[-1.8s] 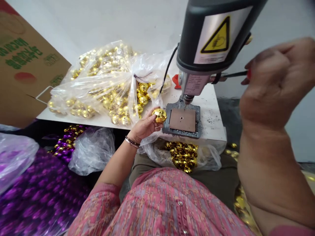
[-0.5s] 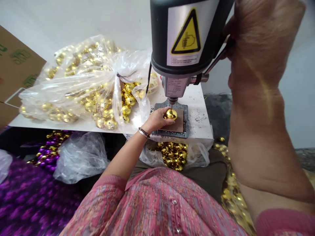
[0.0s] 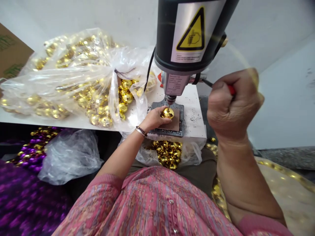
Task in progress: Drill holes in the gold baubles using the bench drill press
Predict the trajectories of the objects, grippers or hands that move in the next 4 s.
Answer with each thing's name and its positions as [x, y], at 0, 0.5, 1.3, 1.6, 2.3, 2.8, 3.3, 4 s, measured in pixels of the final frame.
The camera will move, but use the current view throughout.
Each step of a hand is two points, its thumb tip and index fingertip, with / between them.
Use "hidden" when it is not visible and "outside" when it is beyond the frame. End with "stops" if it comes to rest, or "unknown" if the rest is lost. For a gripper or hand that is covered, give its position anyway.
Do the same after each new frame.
gold faceted bauble: [168, 113] [169, 114] [169, 114] [165, 121] hidden hidden hidden hidden
gold faceted bauble: hidden hidden hidden hidden hidden [155, 114] [162, 113] [167, 114]
drill press lever with red knob: [212, 85] [209, 92] [204, 92] [214, 77] [211, 78] [212, 79] [214, 64] [215, 65]
left hand: [171, 121]/[170, 110] [170, 121]/[170, 111] [171, 122]/[171, 113] [169, 130]/[168, 118] [132, 101]/[128, 99] [156, 116]/[154, 111] [166, 116]/[161, 112] [168, 121]/[168, 109]
right hand: [215, 86]/[210, 91] [211, 98]/[203, 98] [207, 104]/[201, 103] [237, 53]/[223, 70] [232, 63]/[217, 74] [236, 65]/[216, 75] [237, 16]/[240, 35] [233, 13]/[244, 38]

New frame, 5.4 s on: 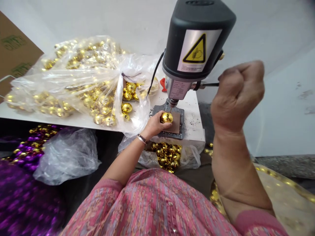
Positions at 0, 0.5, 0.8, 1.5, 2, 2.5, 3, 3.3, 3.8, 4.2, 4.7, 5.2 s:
gold faceted bauble: [127, 108] [137, 111] [144, 112] [162, 116] [168, 116] [169, 117] [169, 117] [169, 117] [169, 116] [167, 120] hidden hidden
gold faceted bauble: hidden hidden hidden [129, 116] [129, 116] [129, 116] [129, 116] [129, 116] [129, 116] [129, 116] [130, 117] [148, 111]
drill press lever with red knob: [212, 85] [212, 84] [212, 84] [214, 73] [211, 71] [212, 85] [208, 94] [207, 95] [204, 98] [211, 85] stops
left hand: [171, 125]/[168, 118] [132, 106]/[134, 104] [134, 113]/[131, 109] [165, 119]/[161, 114] [168, 122]/[168, 112] [170, 123]/[170, 113] [171, 124]/[170, 114] [170, 123]/[170, 113] [170, 123]/[170, 114] [170, 128]/[170, 118] [130, 112]/[130, 112] [149, 114]/[145, 108]
right hand: [228, 74]/[217, 85] [228, 66]/[221, 79] [230, 67]/[222, 81] [228, 35]/[237, 46] [227, 21]/[234, 36] [218, 74]/[219, 82] [209, 98]/[203, 99] [207, 103]/[202, 102] [202, 110]/[200, 109] [231, 68]/[222, 81] [229, 69]/[222, 80] [230, 73]/[221, 82]

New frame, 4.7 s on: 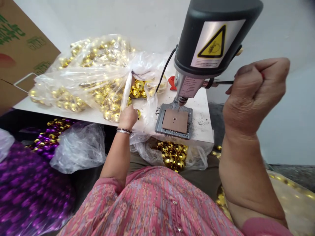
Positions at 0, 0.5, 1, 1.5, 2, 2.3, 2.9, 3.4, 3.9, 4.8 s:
gold faceted bauble: [137, 114] [155, 109] [172, 113] [176, 114] [177, 114] [177, 115] [177, 115] [177, 115] [177, 115] hidden
drill press lever with red knob: [226, 83] [225, 83] [226, 68] [227, 68] [225, 83] [223, 88] [221, 90] [219, 94] [217, 97] [225, 82]
left hand: [137, 110]/[137, 109] [156, 111]/[152, 106] [174, 119]/[171, 111] [175, 122]/[175, 109] [175, 122]/[176, 109] [176, 123]/[176, 109] [176, 123]/[177, 109] [176, 123]/[177, 110] [176, 123]/[178, 111] [142, 100]/[144, 97]
right hand: [248, 65]/[239, 77] [248, 69]/[238, 78] [254, 11]/[255, 27] [248, 11]/[259, 28] [233, 73]/[235, 80] [226, 86]/[224, 91] [220, 98]/[221, 97] [221, 103]/[218, 102] [216, 108]/[214, 107] [244, 66]/[234, 76]

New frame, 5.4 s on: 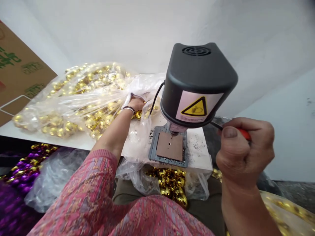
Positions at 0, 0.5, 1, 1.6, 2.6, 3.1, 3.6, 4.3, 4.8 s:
gold faceted bauble: hidden [133, 135] [147, 137] [163, 140] [170, 138] [170, 138] [171, 138] [172, 138] [171, 147]
drill press lever with red knob: [219, 127] [217, 127] [215, 123] [214, 105] [218, 109] [214, 130] [212, 130] [207, 135] [219, 117]
right hand: [226, 126]/[217, 127] [223, 128]/[219, 126] [225, 115]/[220, 116] [242, 61]/[236, 79] [246, 73]/[247, 87] [216, 134]/[212, 130] [212, 139]/[207, 135] [206, 147]/[205, 145] [238, 98]/[233, 111]

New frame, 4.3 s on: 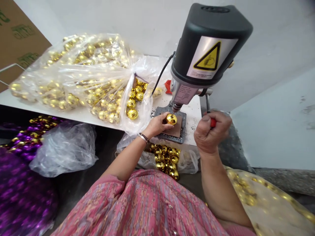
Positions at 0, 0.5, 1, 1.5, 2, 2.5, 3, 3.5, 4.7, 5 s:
gold faceted bauble: [171, 119] [170, 127] hidden hidden hidden hidden hidden hidden hidden hidden
gold faceted bauble: [132, 114] [132, 114] [133, 112] [136, 108] [158, 116] [166, 117] [170, 118] stops
drill press lever with red knob: [208, 106] [222, 88] [219, 90] [219, 91] [220, 78] [218, 78] [220, 78] [216, 92] [212, 102] [208, 105]
left hand: [172, 127]/[172, 117] [171, 138]/[172, 124] [132, 112]/[132, 108] [140, 113]/[138, 105] [162, 118]/[159, 113] [171, 122]/[169, 116] [172, 125]/[170, 115] [171, 126]/[171, 114] [172, 126]/[172, 115] [172, 126]/[173, 117]
right hand: [205, 116]/[204, 116] [245, 66]/[236, 80] [245, 77]/[233, 83] [238, 79]/[233, 87] [246, 32]/[250, 47] [240, 23]/[244, 44] [238, 24]/[250, 43] [221, 89]/[224, 91] [212, 109]/[209, 111] [205, 114]/[204, 115]

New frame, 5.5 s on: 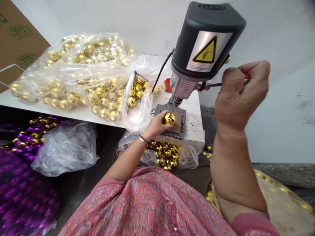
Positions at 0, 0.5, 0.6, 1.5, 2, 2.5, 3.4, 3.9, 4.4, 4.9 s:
gold faceted bauble: [169, 119] [169, 134] [167, 131] hidden hidden hidden [144, 93] hidden hidden hidden
gold faceted bauble: [132, 102] [132, 102] [132, 102] [132, 102] [132, 102] [132, 102] [132, 102] [132, 102] [136, 101] [152, 116]
drill press lever with red knob: [217, 85] [216, 85] [215, 85] [206, 82] [202, 84] [203, 82] [207, 84] [211, 87] [211, 91] [218, 77]
left hand: [171, 127]/[171, 116] [167, 143]/[172, 129] [165, 137]/[168, 123] unknown
right hand: [235, 71]/[230, 77] [232, 72]/[231, 78] [229, 72]/[228, 78] [209, 72]/[211, 77] [209, 71]/[209, 75] [202, 74]/[211, 72] [205, 76]/[209, 79] [212, 84]/[218, 87] [214, 90]/[218, 94] [240, 48]/[237, 59]

